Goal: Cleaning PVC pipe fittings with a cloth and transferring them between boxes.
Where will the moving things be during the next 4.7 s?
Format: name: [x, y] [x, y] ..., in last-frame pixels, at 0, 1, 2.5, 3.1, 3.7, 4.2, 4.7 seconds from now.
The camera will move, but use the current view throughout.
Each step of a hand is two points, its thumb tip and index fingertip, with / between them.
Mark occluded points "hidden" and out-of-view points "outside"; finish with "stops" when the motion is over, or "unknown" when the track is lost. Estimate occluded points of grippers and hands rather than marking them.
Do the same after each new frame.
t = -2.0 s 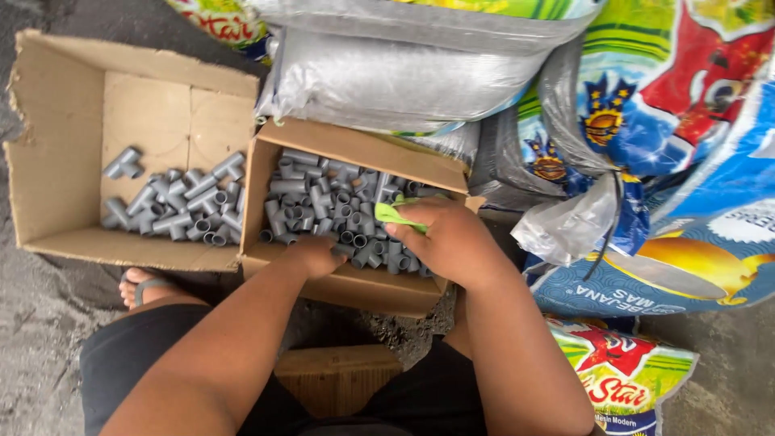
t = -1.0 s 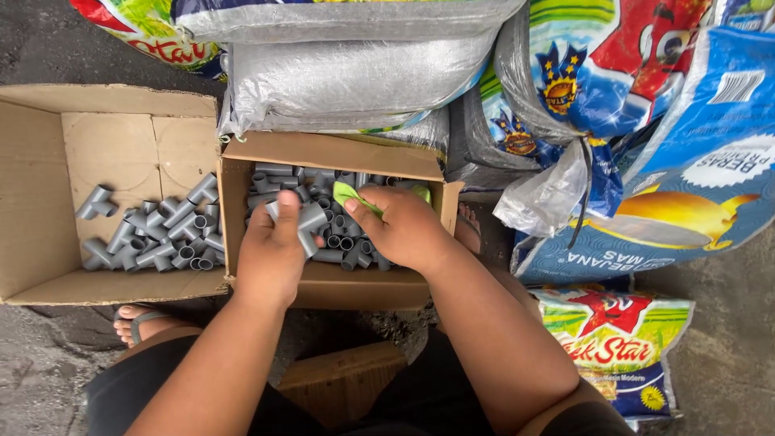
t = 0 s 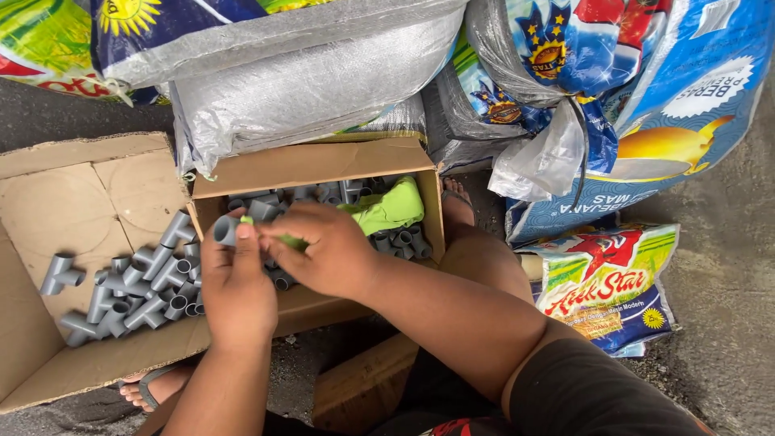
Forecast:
gray PVC tee fitting: [235, 231] [261, 226] [240, 235] [260, 239] [278, 228] [281, 237] [283, 260]
lime green cloth: [378, 211] [315, 214] [364, 226] [367, 227] [383, 212] [387, 212] [384, 224]
left hand: [240, 231]/[242, 217] [275, 224]/[261, 202] [251, 229]/[241, 217] [275, 235]/[262, 219] [291, 223]/[286, 213] [294, 231]/[291, 225] [284, 247]/[296, 254]
right hand: [270, 238]/[247, 227] [293, 205]/[284, 198] [283, 238]/[281, 232] [294, 257]/[295, 256] [308, 228]/[309, 221] [317, 228]/[319, 234] [315, 250]/[301, 243]

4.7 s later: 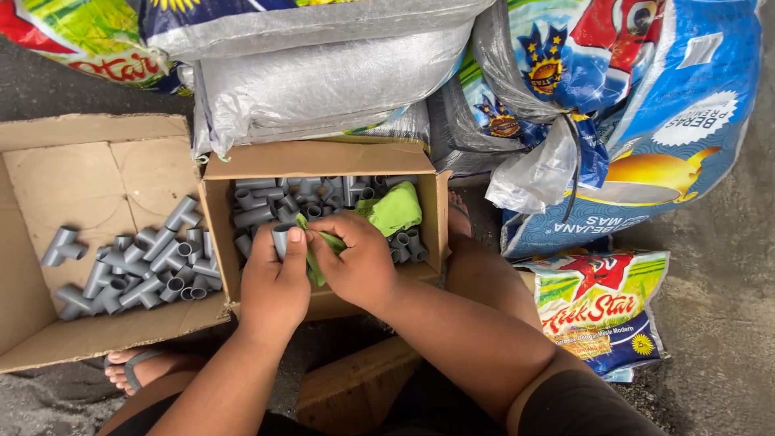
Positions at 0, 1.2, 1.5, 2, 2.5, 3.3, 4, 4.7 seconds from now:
gray PVC tee fitting: [286, 241] [242, 220] [235, 218] [255, 221] [272, 217] [253, 217] [251, 227] [259, 234]
lime green cloth: [385, 212] [348, 217] [347, 217] [357, 219] [365, 215] [361, 216] [361, 222] [367, 224]
left hand: [288, 227]/[299, 237] [243, 212]/[250, 196] [232, 214]/[253, 209] [250, 218]/[272, 218] [269, 217]/[284, 215] [244, 214]/[267, 214] [250, 231]/[259, 220] [268, 239]/[268, 232]
right hand: [318, 231]/[306, 223] [286, 263]/[255, 200] [283, 287]/[249, 218] [301, 293]/[274, 216] [309, 285]/[285, 207] [302, 298]/[268, 224] [292, 295]/[265, 228] [293, 291]/[275, 215]

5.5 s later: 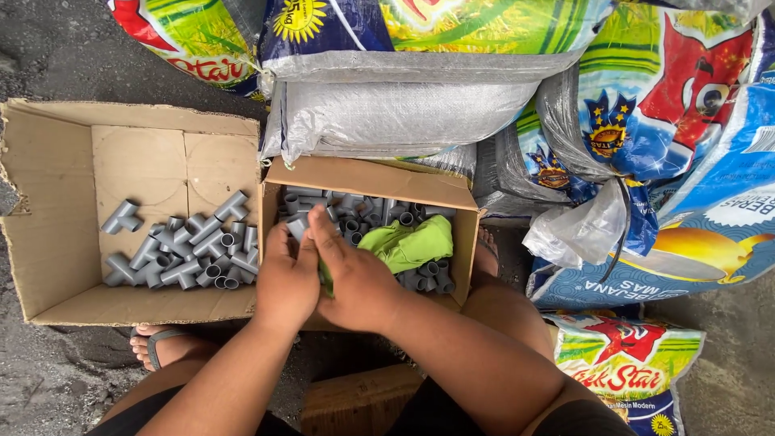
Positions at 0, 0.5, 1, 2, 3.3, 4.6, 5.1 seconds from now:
gray PVC tee fitting: [299, 229] [300, 234] [297, 230] [307, 229] [340, 222] [332, 238] [322, 229]
left hand: [309, 229]/[308, 229] [312, 235]/[305, 231] [310, 232]/[307, 228] [314, 233]/[307, 216] [349, 228]/[341, 203] [348, 240]/[331, 222] [335, 225]/[320, 210]
right hand: [321, 299]/[314, 212] [315, 299]/[310, 207] [312, 298]/[309, 208] [323, 278]/[323, 194] [356, 287]/[368, 197] [338, 260]/[342, 238] [340, 266]/[338, 227]

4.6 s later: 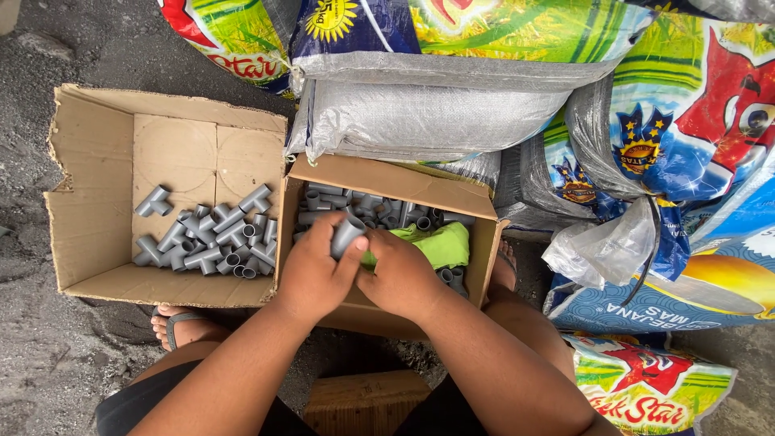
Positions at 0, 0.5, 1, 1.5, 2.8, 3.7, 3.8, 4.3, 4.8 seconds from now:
gray PVC tee fitting: [346, 236] [338, 227] [362, 246] [350, 231] [357, 260] [348, 232] [347, 233] [347, 220] [327, 224]
lime green cloth: [434, 246] [431, 246] [434, 245] [440, 246] [433, 249] [448, 246] [450, 247] [440, 245] [425, 248]
left hand: [362, 240]/[347, 220] [350, 223]/[337, 208] [371, 248]/[370, 223] [361, 235]/[350, 210] [369, 266]/[363, 233] [354, 233]/[338, 231] [356, 235]/[338, 227] [352, 230]/[331, 213] [337, 233]/[324, 205]
right hand: [351, 259]/[356, 237] [352, 265]/[353, 226] [362, 259]/[367, 254] [361, 259]/[364, 233] [351, 286]/[361, 284] [377, 237]/[366, 217] [378, 231]/[369, 215] [370, 224]/[366, 212] [351, 232]/[340, 210]

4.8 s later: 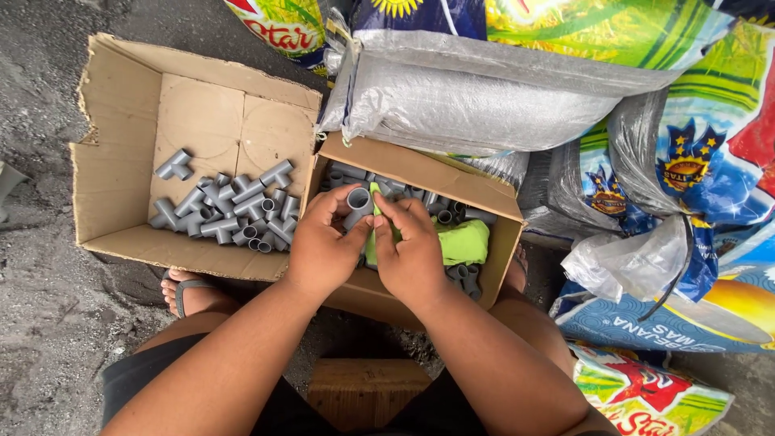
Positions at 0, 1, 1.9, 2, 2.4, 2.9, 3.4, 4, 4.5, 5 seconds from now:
gray PVC tee fitting: [358, 207] [374, 211] [391, 211] [379, 218] [384, 212] [386, 207] [385, 209] [381, 208] stops
lime green cloth: [458, 242] [475, 241] [480, 241] [474, 241] [476, 242] [475, 240] [474, 241] [470, 242] [471, 242] [461, 241]
left hand: [367, 217]/[357, 188] [369, 206]/[368, 185] [389, 209]/[392, 208] [394, 215]/[389, 207] [385, 207]/[388, 212] [382, 204]/[385, 213] [379, 201]/[382, 212] [377, 202]/[382, 212] [385, 210]/[384, 205] [376, 211]/[380, 199]
right hand: [383, 218]/[375, 194] [404, 220]/[395, 197] [416, 217]/[413, 196] [402, 229]/[395, 210] [411, 219]/[408, 198] [402, 223]/[400, 206] [397, 229]/[393, 214] [387, 231]/[387, 223] [392, 229]/[396, 217] [380, 238]/[377, 228]

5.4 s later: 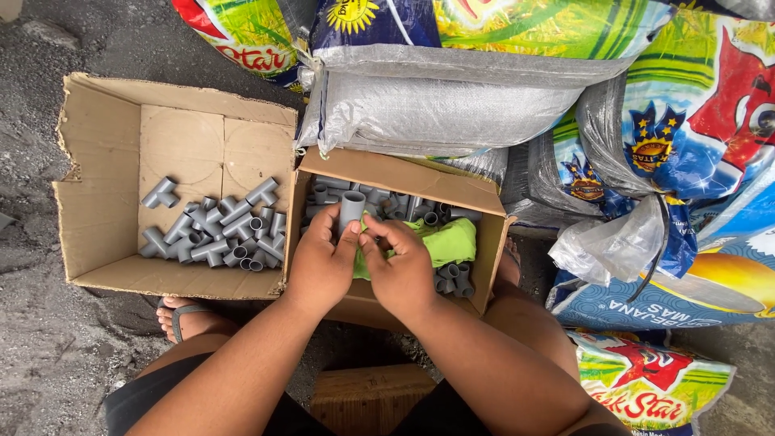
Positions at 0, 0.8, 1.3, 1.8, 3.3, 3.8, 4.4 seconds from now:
gray PVC tee fitting: [351, 214] [366, 220] [362, 219] [369, 221] [373, 223] [374, 224] [377, 228]
lime green cloth: [442, 241] [453, 239] [449, 240] [453, 240] [458, 242] stops
left hand: [352, 221]/[353, 209] [370, 229]/[366, 212] [366, 228]/[361, 210] [372, 230]/[369, 215] [374, 231]/[375, 218] [376, 234]/[377, 222] [379, 237]/[379, 223]
right hand: [365, 238]/[364, 216] [393, 222]/[394, 200] [388, 218]/[386, 202] [389, 221]/[384, 206] [396, 224]/[396, 208] [395, 222]/[391, 208] [401, 218]/[398, 202]

